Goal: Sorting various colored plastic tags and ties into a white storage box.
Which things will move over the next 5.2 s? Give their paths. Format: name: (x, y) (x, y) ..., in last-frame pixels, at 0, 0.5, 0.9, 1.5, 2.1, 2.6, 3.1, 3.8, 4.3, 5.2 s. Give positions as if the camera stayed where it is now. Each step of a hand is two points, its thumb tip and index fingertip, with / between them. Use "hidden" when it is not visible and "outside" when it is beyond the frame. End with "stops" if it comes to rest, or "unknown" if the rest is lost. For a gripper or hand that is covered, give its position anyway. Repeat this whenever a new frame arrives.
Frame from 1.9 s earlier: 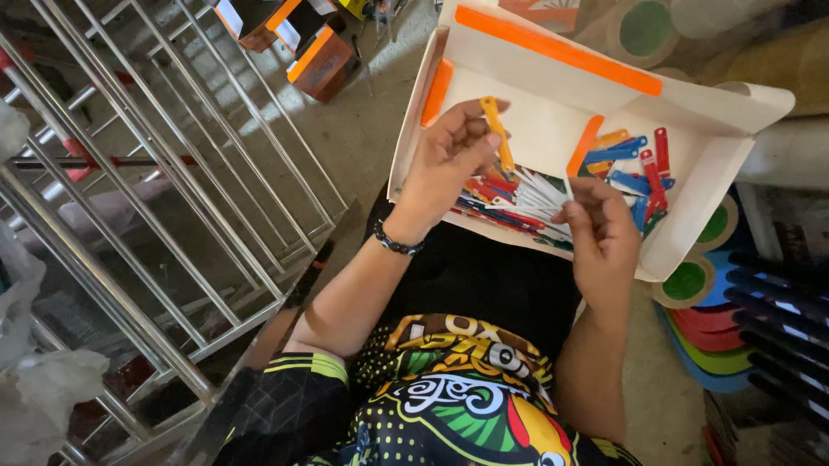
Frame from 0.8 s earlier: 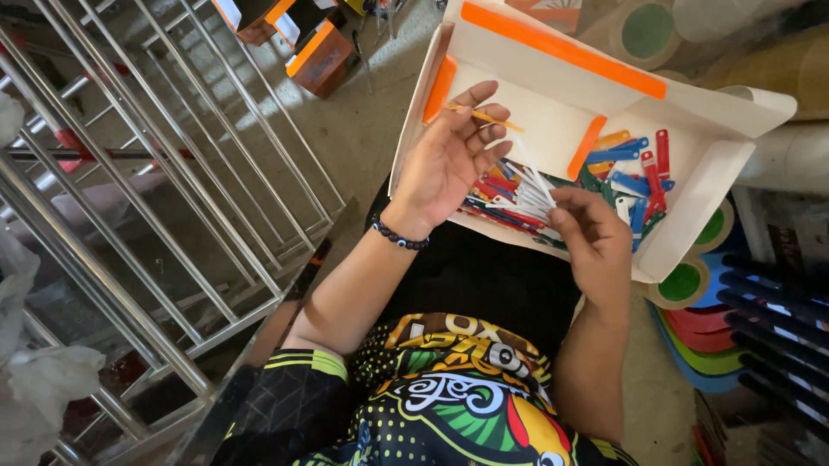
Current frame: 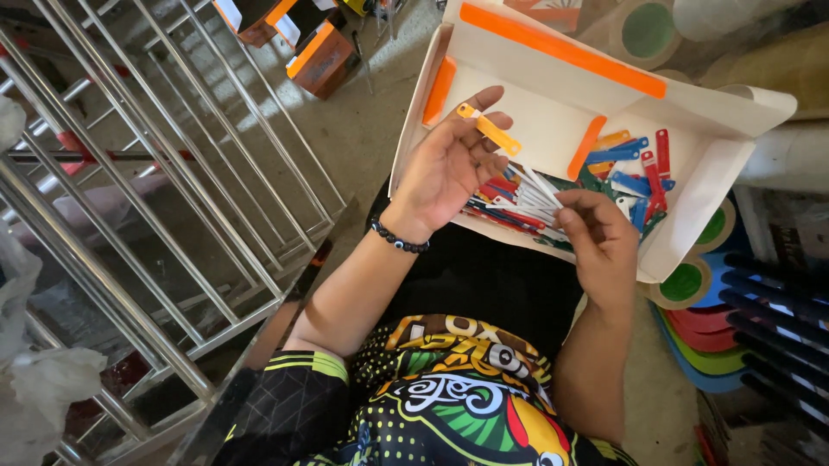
yellow plastic fastener tag: (491, 129) (500, 138) (552, 157) (576, 151) (582, 177) (577, 198) (575, 205) (567, 209) (562, 172) (539, 151)
white plastic tie strip: (540, 184) (539, 182) (548, 182) (568, 192) (563, 218) (567, 218) (563, 222) (558, 222) (563, 182) (540, 152)
left hand: (467, 117)/(497, 93) (478, 124)/(509, 102) (547, 151)/(566, 132) (572, 143)/(594, 132) (579, 185)/(583, 166) (578, 194)/(580, 180) (575, 197)/(585, 178) (572, 196)/(582, 179) (557, 167)/(557, 157) (530, 146)/(524, 135)
right hand: (564, 213)/(564, 199) (564, 212)/(564, 196) (552, 224)/(560, 211) (561, 226)/(576, 203) (579, 207)/(593, 192) (586, 204)/(587, 203) (582, 207)/(583, 208) (578, 208)/(579, 208) (581, 206)/(586, 197) (571, 202)/(566, 188)

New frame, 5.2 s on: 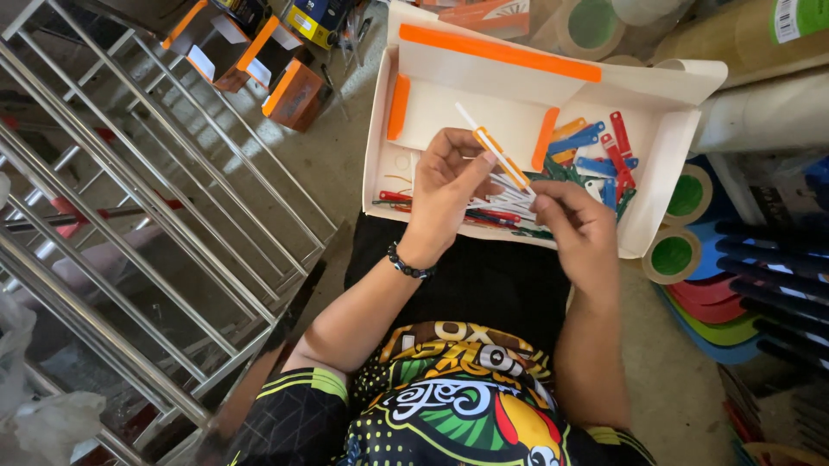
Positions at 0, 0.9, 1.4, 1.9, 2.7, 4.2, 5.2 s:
yellow plastic fastener tag: (501, 157) (493, 150) (488, 140) (465, 141) (456, 147) stops
white plastic tie strip: (503, 158) (491, 149) (488, 140) (468, 141) (459, 146) stops
yellow plastic fastener tag: hidden hidden hidden hidden hidden (493, 136) (500, 154)
left hand: (489, 154)/(482, 144) (479, 148)/(466, 128) (452, 135)/(441, 124) (429, 137)/(436, 121) (440, 177)/(448, 170) (481, 134)/(487, 123) (483, 150)/(503, 136)
right hand: (540, 201)/(533, 188) (543, 177)/(533, 169) (524, 148)/(533, 142) (512, 148)/(511, 137) (533, 204)/(537, 195) (551, 207)/(549, 196) (530, 197)/(541, 177)

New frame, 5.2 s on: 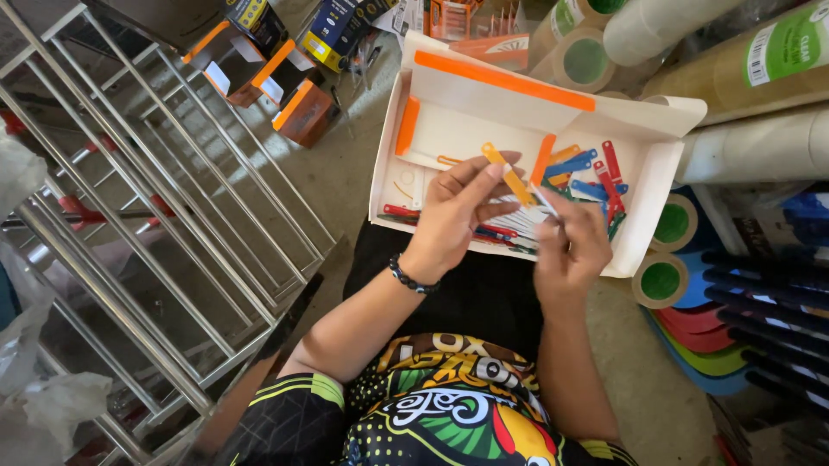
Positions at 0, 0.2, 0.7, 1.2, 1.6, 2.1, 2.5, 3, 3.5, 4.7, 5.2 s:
yellow plastic fastener tag: (508, 173) (493, 165) (494, 171) (515, 177) (527, 185) (532, 201) (541, 213) (542, 207) (498, 167) (469, 169) (477, 165)
white plastic tie strip: (545, 203) (544, 200) (515, 209) (523, 201) (531, 199) (533, 209) (543, 217) (547, 200) (496, 165) (479, 173) (479, 165)
left hand: (493, 169)/(512, 157) (476, 158)/(493, 148) (477, 160)/(496, 151) (512, 186)/(525, 169) (523, 202)/(515, 189) (523, 207)/(521, 197) (534, 214)/(536, 202) (535, 206)/(535, 195) (488, 163)/(485, 139) (462, 196)/(471, 193) (458, 195)/(458, 191)
right hand: (535, 215)/(546, 197) (547, 217)/(550, 199) (528, 230)/(523, 215) (529, 210)/(538, 197) (533, 207)/(540, 203) (537, 210)/(543, 207) (553, 185)/(547, 184) (550, 148)/(545, 154) (527, 188)/(528, 185) (529, 197)/(534, 187) (527, 218)/(528, 212)

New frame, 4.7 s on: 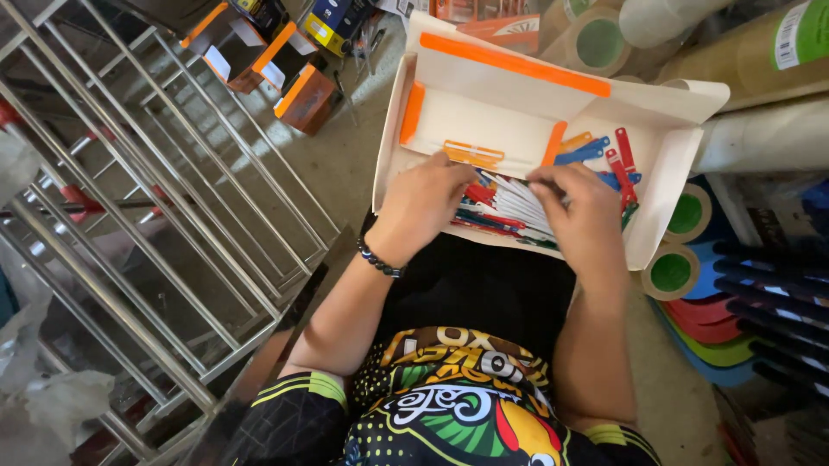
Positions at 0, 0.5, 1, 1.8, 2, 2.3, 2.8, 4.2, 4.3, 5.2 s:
white plastic tie strip: hidden hidden (548, 199) (538, 194) (537, 194) (537, 192) (539, 191) (570, 174) (575, 181) (539, 192)
left hand: (463, 187)/(471, 183) (458, 186)/(459, 181) (463, 180)/(461, 179) (466, 188)/(460, 178) (458, 182)/(458, 176) (463, 182)/(467, 173) (451, 173)/(452, 173) (487, 148)/(490, 141) (491, 148)/(500, 145) (491, 153)/(508, 149)
right hand: (532, 187)/(537, 176) (530, 208)/(531, 201) (544, 205)/(550, 196) (545, 204)/(549, 196) (545, 205)/(548, 198) (545, 202)/(549, 195) (547, 202)/(551, 195) (544, 188)/(545, 175) (543, 186)/(546, 186) (527, 198)/(540, 174)

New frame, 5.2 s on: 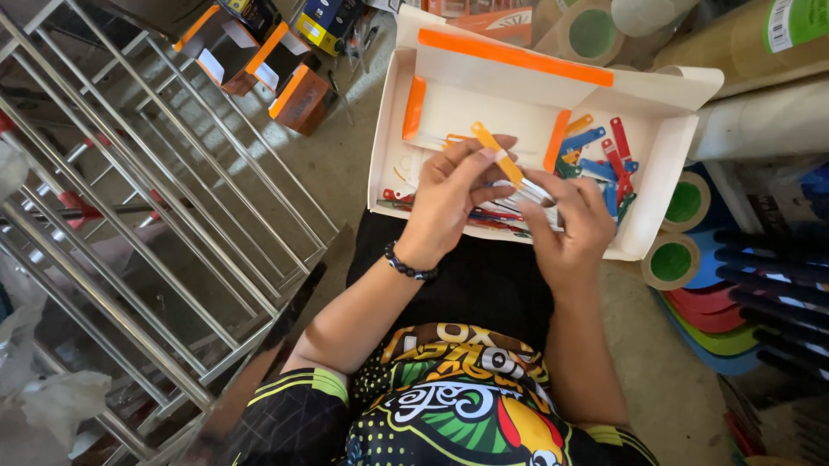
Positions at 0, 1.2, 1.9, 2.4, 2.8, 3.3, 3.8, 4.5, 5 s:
yellow plastic fastener tag: (497, 154) (515, 151) (559, 153) (561, 172) (559, 195) (515, 149) (481, 137) (500, 134) (500, 134)
white plastic tie strip: (535, 190) (525, 180) (558, 159) (561, 170) (557, 195) (513, 146) (481, 137) (500, 135) (500, 135)
left hand: (486, 151)/(503, 148) (511, 162)/(518, 137) (545, 170)/(542, 153) (549, 179)/(545, 164) (553, 192)/(550, 180) (508, 154)/(500, 125) (448, 127)/(436, 111) (460, 182)/(460, 175) (463, 179)/(483, 165)
right hand: (523, 197)/(535, 172) (527, 186)/(537, 179) (558, 165)/(590, 144) (588, 148)/(595, 133) (581, 125)/(574, 131) (536, 180)/(532, 167) (521, 150)/(525, 143) (551, 176)/(555, 165) (548, 210)/(552, 200)

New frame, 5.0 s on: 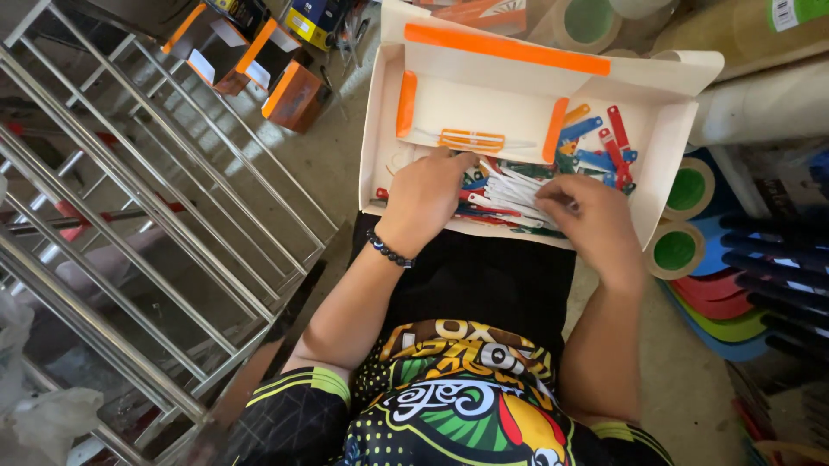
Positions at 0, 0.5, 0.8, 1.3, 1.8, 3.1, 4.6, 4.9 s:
yellow plastic fastener tag: hidden hidden (482, 177) (486, 164) (491, 146) (543, 155) (552, 166) (544, 176)
white plastic tie strip: hidden hidden hidden (545, 179) (526, 181) (594, 193) (562, 181) (551, 180)
small white box with orange flaps: (490, 93) (509, 95) (506, 103) stops
left hand: (453, 176)/(473, 161) (473, 170)/(479, 163) (471, 173)/(481, 166) (450, 176)/(449, 172) (488, 158)/(483, 158) (533, 143)/(555, 129) (549, 186)/(552, 152) (542, 187)/(530, 176)
right hand: (541, 205)/(544, 195) (542, 193)/(549, 183) (542, 190)/(548, 184) (550, 186)/(555, 180) (533, 191)/(533, 182) (569, 202)/(589, 177) (565, 192)/(575, 185) (550, 192)/(587, 172)

